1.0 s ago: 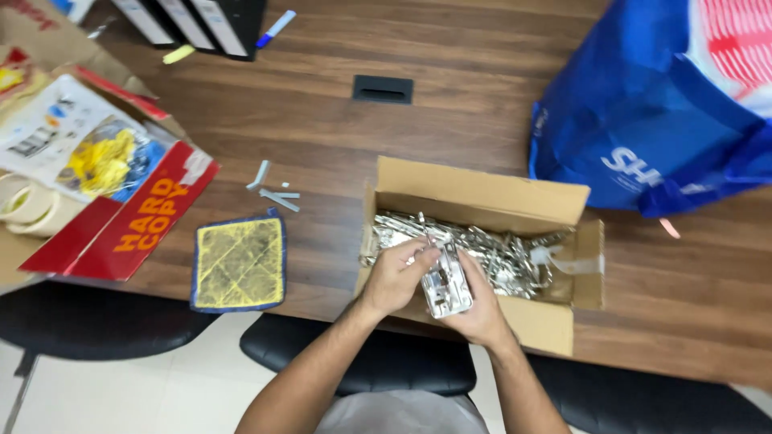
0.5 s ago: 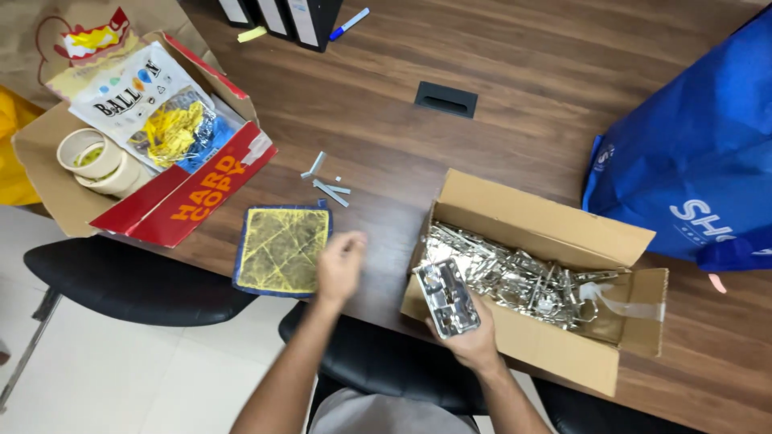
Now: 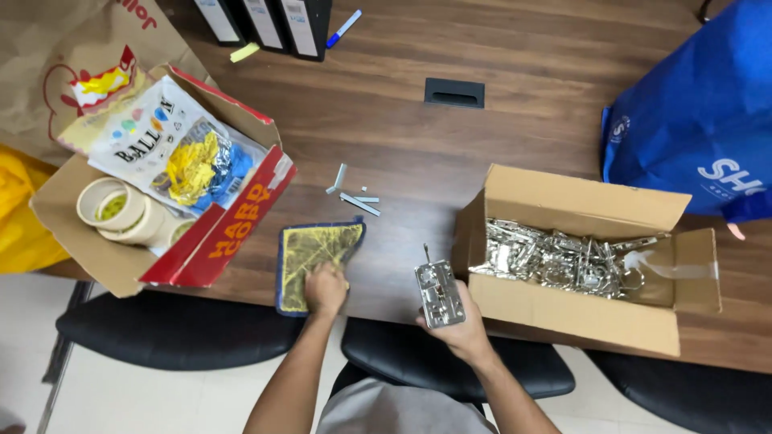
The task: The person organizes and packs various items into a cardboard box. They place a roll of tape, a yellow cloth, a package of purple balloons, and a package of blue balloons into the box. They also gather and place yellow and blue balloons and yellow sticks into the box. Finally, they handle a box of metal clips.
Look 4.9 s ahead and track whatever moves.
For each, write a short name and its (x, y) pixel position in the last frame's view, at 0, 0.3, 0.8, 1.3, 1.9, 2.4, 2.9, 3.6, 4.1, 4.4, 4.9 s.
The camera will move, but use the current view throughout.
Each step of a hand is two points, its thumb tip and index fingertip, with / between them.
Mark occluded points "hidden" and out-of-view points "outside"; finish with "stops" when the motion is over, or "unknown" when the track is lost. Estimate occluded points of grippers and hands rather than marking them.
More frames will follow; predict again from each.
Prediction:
silver lever arch clip: (439, 293) (413, 280) (431, 267) (447, 256) (415, 282) (425, 294) (424, 313) (441, 321) (408, 301) (396, 273) (388, 248)
yellow cloth with blue trim: (316, 263) (329, 261) (414, 276) (395, 279) (389, 291) (401, 282) (390, 296) (358, 260) (304, 247) stops
left hand: (340, 267)/(331, 263) (319, 270)/(327, 265) (407, 316)/(415, 273) (374, 273)/(387, 282) (407, 292)/(412, 275) (413, 298)/(411, 290) (346, 262)/(391, 263) (350, 263)/(350, 249) (399, 312)/(401, 301) (386, 276)/(386, 266) (392, 263)/(383, 258)
right hand: (418, 322)/(434, 289) (400, 306)/(410, 274) (413, 287)/(417, 257) (426, 277)/(446, 250) (399, 309)/(415, 275) (439, 284)/(428, 278) (433, 283)/(420, 291) (451, 295)/(436, 304) (414, 290)/(405, 292) (421, 301)/(421, 289) (471, 337)/(462, 328)

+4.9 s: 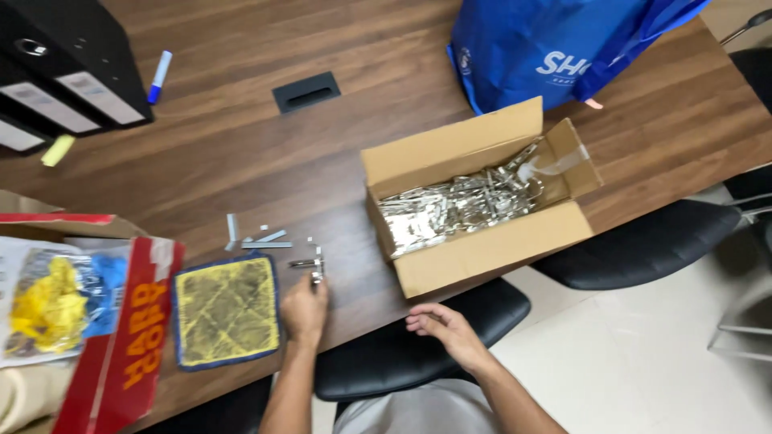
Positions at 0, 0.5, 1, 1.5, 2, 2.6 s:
silver lever arch clip: hidden hidden hidden (485, 215) (469, 224) (485, 211)
left hand: (324, 281)/(314, 280) (465, 228)/(459, 215) (481, 229)/(480, 227) (492, 197)/(488, 199) (468, 200)/(470, 201) (452, 199)/(461, 199)
right hand: (422, 318)/(412, 312) (491, 258)/(479, 257) (567, 231)/(556, 230) (534, 232)/(526, 223) (517, 201)/(513, 196) (529, 202)/(520, 178)

